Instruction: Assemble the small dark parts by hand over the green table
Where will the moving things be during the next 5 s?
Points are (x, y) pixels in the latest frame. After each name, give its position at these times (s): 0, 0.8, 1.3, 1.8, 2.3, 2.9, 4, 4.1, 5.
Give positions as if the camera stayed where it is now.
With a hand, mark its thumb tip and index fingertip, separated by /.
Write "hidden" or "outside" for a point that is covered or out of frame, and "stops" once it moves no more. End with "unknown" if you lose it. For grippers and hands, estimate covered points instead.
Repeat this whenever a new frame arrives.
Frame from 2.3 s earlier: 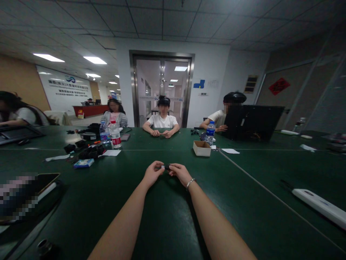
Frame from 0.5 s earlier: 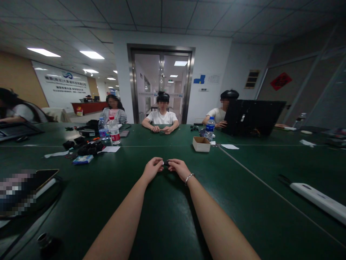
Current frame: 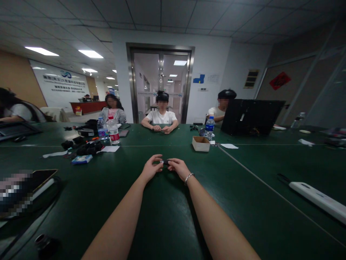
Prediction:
left hand: (164, 163)/(163, 158) (164, 161)/(163, 163) (163, 161)/(163, 163) (164, 162)/(163, 162) (164, 163)/(164, 161) (164, 163)/(162, 158) (163, 162)/(162, 160) (163, 164)/(163, 161) (164, 168)/(167, 164)
right hand: (168, 162)/(167, 161) (167, 162)/(167, 161) (168, 163)/(167, 161) (168, 163)/(167, 161) (168, 163)/(167, 161) (168, 163)/(167, 161) (165, 169)/(165, 164) (164, 171)/(165, 166) (164, 173)/(165, 169)

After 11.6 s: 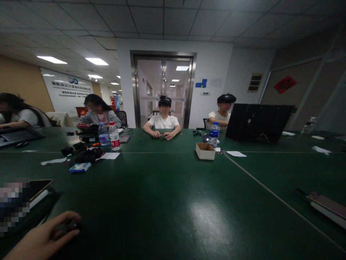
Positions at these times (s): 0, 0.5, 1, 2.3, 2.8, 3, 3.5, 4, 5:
small black connector with metal end: hidden (131, 189) (160, 170) (167, 163) stops

